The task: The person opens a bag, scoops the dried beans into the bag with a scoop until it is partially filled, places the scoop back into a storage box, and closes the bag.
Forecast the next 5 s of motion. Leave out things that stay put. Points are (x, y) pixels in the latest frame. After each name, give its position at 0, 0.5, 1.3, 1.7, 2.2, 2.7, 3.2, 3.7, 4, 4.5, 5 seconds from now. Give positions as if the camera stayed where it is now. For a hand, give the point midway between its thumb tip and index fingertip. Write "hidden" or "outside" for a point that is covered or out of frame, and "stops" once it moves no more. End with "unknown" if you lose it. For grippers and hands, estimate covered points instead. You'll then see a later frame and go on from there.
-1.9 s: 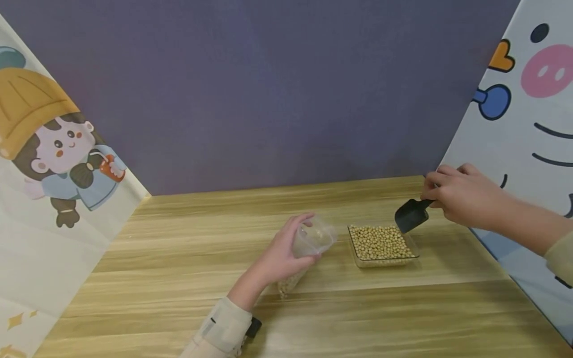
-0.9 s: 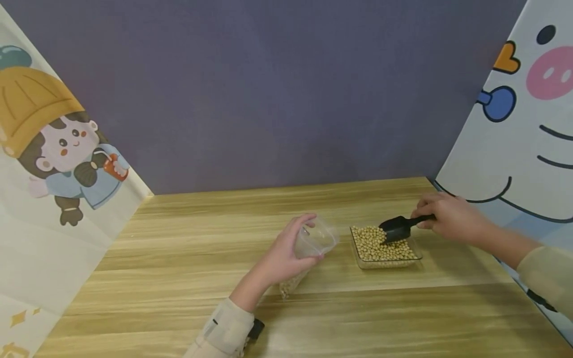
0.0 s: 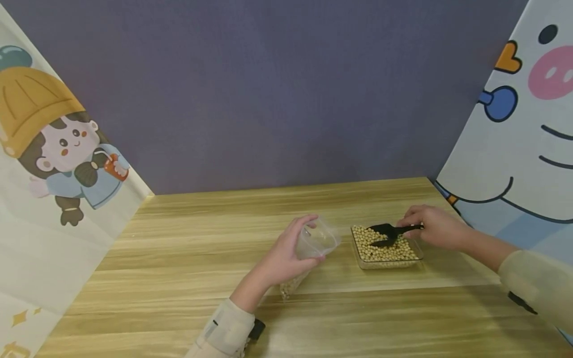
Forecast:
black plastic scoop: (389, 234) (395, 234) (403, 228) (383, 209) (350, 220) (338, 226) (330, 232) (350, 211) (405, 211) (414, 233) (405, 241)
right hand: (404, 234) (413, 235) (425, 228) (408, 207) (375, 217) (362, 222) (355, 228) (380, 204) (432, 200) (436, 224) (427, 238)

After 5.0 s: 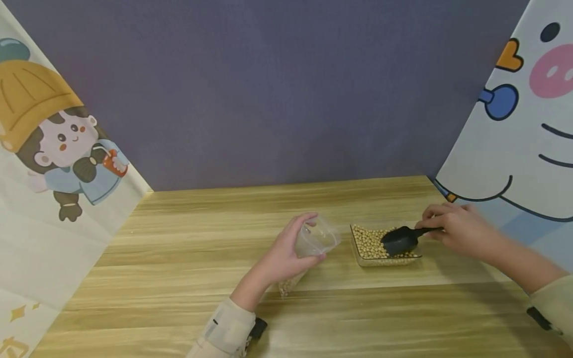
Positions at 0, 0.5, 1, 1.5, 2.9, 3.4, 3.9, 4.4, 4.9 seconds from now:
black plastic scoop: (404, 239) (396, 244) (385, 244) (390, 244) (370, 213) (344, 223) (334, 228) (383, 214) (405, 218)
right hand: (426, 236) (415, 244) (402, 244) (410, 242) (397, 209) (371, 219) (362, 223) (409, 211) (434, 215)

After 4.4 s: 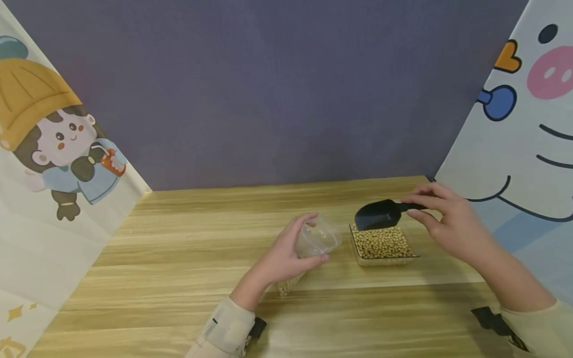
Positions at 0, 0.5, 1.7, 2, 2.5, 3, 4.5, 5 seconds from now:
black plastic scoop: (382, 214) (405, 218) (390, 231) (405, 229) (400, 235) (391, 241) (373, 213) (353, 220)
right hand: (408, 210) (433, 215) (412, 219) (432, 213) (430, 232) (417, 243) (405, 215) (386, 215)

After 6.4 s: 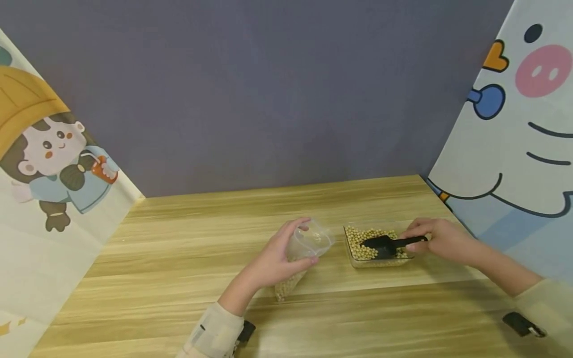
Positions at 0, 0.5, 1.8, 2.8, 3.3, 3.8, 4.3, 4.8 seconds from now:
black plastic scoop: (385, 246) (377, 248) (377, 214) (329, 220) (368, 215) (405, 220) (402, 221) (396, 228)
right hand: (406, 246) (400, 248) (407, 212) (355, 211) (391, 201) (420, 208) (412, 213) (399, 218)

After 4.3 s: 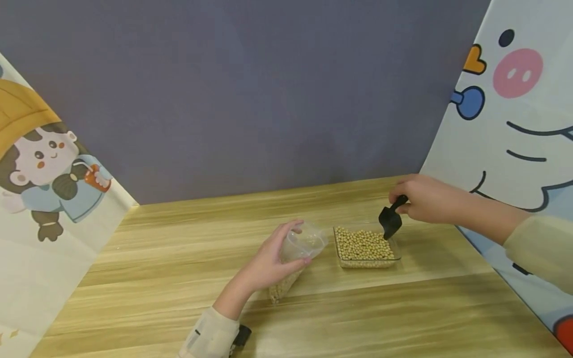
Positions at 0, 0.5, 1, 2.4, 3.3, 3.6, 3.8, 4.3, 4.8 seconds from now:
black plastic scoop: (390, 220) (384, 227) (391, 232) (389, 249) (382, 251) (375, 253) (370, 252) (366, 251) (371, 249)
right hand: (399, 211) (387, 217) (393, 223) (420, 251) (410, 254) (401, 261) (393, 260) (388, 261) (395, 253)

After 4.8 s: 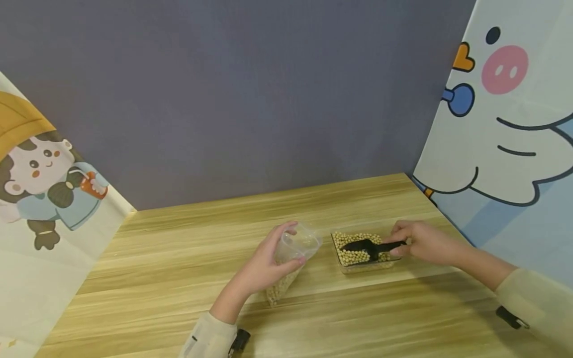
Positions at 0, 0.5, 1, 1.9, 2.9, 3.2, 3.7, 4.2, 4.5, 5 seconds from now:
black plastic scoop: (366, 249) (371, 246) (349, 224) (374, 226) (364, 235) (358, 237) (358, 241) (356, 246) (359, 247) (360, 222)
right hand: (389, 251) (395, 247) (378, 224) (400, 216) (388, 234) (381, 236) (383, 239) (382, 244) (385, 246) (387, 221)

